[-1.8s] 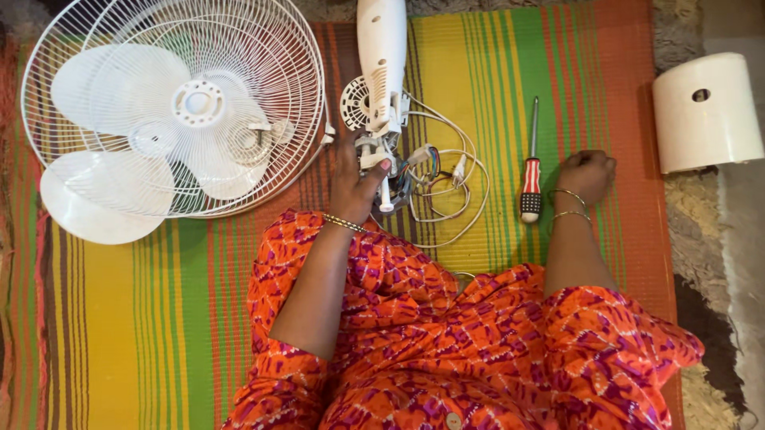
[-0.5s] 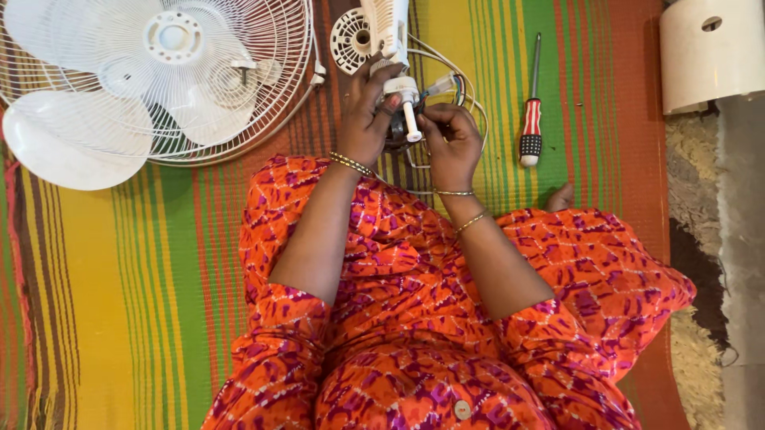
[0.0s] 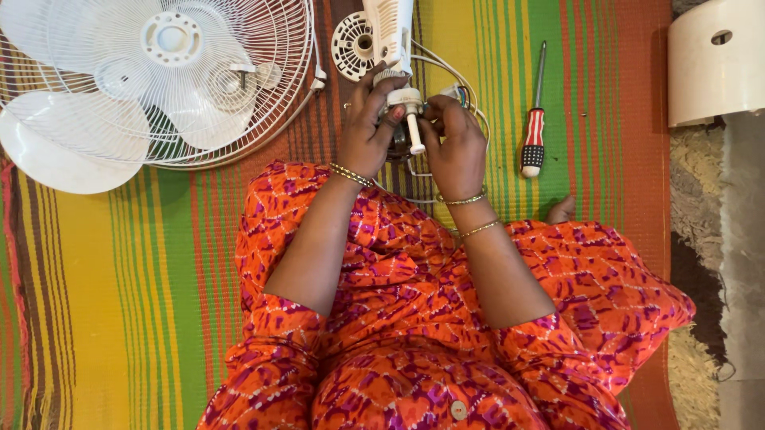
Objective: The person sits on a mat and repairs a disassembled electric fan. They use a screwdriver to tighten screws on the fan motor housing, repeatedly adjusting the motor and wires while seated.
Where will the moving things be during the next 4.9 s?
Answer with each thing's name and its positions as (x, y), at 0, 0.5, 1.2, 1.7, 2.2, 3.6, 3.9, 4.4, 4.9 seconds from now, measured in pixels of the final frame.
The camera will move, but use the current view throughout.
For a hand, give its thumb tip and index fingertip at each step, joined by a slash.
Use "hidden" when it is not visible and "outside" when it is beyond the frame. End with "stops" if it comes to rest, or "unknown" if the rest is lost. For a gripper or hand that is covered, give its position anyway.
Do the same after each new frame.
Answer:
fan motor with white stand column: (394, 57) (392, 56) (393, 52) (393, 48) (392, 47) (396, 31) stops

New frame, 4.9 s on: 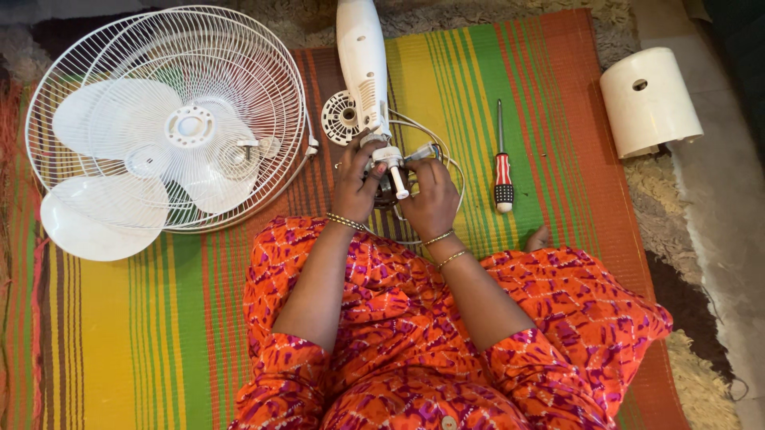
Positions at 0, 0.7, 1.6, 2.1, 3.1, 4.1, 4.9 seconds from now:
screwdriver with stars-and-stripes handle: (502, 165) (502, 165) (502, 165) (502, 165) (522, 155) (430, 259) (428, 252)
left hand: (385, 163)/(383, 144) (386, 163)/(385, 145) (386, 163)/(384, 145) (386, 163)/(384, 146) (368, 166)/(366, 148) (365, 162)/(365, 143) (368, 159)/(366, 141)
right hand: (408, 183)/(411, 166) (408, 181)/(409, 169) (407, 181)/(408, 167) (405, 180)/(407, 169) (522, 176)/(535, 160) (450, 310)/(449, 288) (448, 298)/(444, 280)

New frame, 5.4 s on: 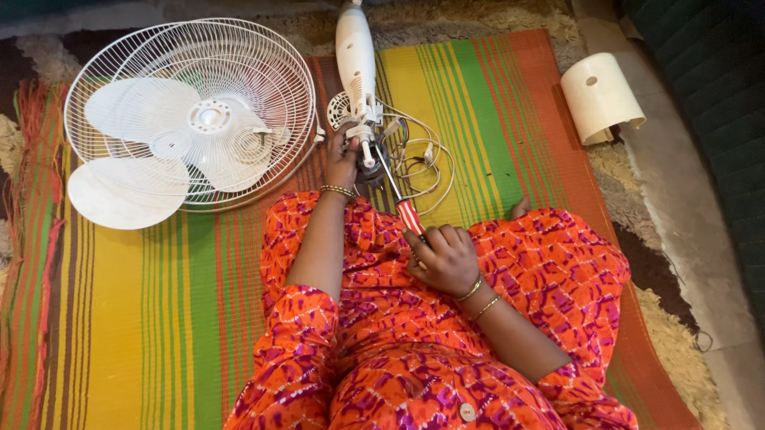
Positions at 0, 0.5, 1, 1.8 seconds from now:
right hand: (417, 249)/(408, 230) (417, 250)/(408, 231) (419, 248)/(407, 230) (430, 232)/(432, 213)

